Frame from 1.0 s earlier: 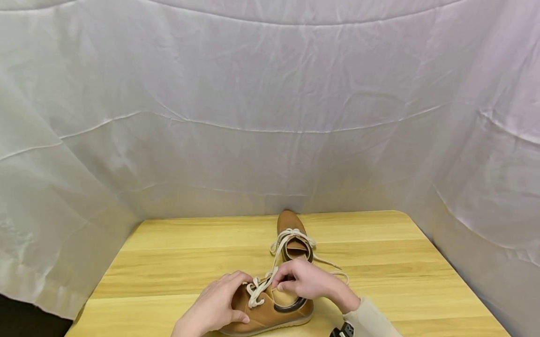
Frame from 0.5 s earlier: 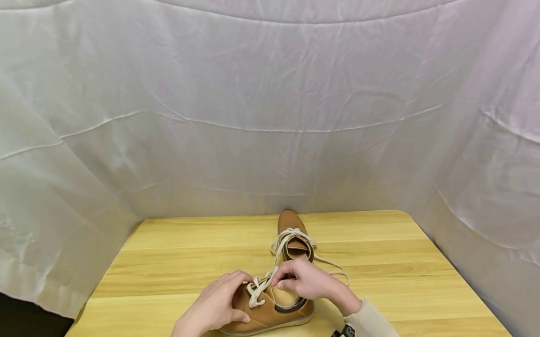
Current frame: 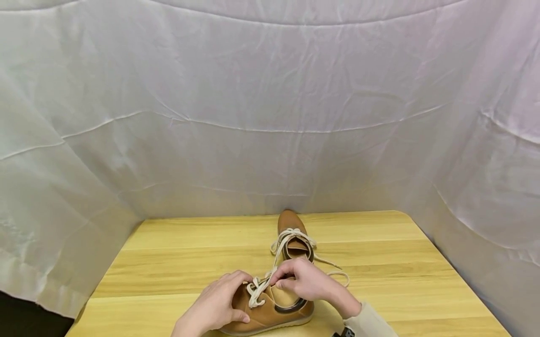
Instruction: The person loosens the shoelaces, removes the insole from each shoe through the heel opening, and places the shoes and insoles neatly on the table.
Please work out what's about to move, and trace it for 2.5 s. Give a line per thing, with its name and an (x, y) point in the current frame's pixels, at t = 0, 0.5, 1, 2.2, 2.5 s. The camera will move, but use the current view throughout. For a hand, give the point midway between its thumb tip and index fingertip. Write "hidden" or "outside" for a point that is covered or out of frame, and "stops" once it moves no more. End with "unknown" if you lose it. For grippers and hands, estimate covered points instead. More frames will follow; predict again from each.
tan insole: (284, 297) (285, 297) (288, 295) (298, 290) (296, 290)
right hand: (275, 285) (276, 281) (288, 280) (316, 273) (311, 274)

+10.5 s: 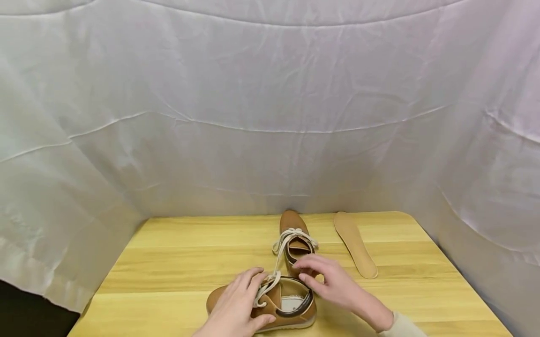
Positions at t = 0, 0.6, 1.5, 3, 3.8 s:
brown leather shoe: (265, 307) (264, 302) (239, 288) (201, 250) (203, 250)
left hand: (274, 293) (266, 293) (234, 292) (191, 239) unknown
right hand: (299, 272) (291, 286) (254, 291) (209, 246) unknown

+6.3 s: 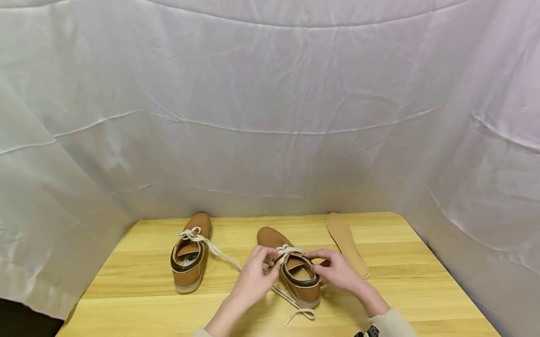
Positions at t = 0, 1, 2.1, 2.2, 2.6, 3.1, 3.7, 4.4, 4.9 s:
brown leather shoe: (289, 267) (286, 289) (281, 295) stops
cream shoelace: (286, 252) (279, 286) (276, 290) (276, 290) (277, 288) (277, 289) (277, 288) (278, 286) (280, 283)
left hand: (280, 261) (272, 285) (268, 297) stops
right hand: (310, 262) (304, 270) (286, 269) (285, 272) (282, 280) (281, 280) (282, 276) (283, 269) (286, 260)

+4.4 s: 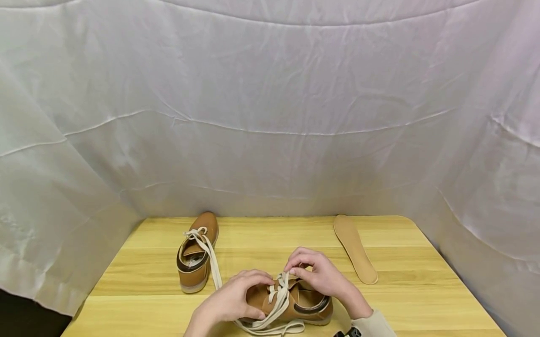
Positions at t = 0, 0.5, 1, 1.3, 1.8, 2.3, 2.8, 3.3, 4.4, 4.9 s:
cream shoelace: (284, 289) (285, 286) (287, 284) (288, 283) (289, 282) (290, 282) (292, 280) (294, 280) (292, 280) (285, 287)
right hand: (289, 272) (292, 264) (297, 256) (300, 253) (306, 247) (314, 242) (322, 236) (333, 230) (328, 245) (317, 251)

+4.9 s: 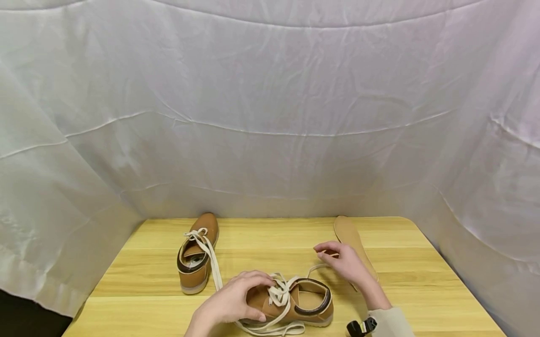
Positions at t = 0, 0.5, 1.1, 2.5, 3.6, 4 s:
right hand: (317, 252) (299, 267) (290, 286) (292, 272) (301, 255) (304, 252)

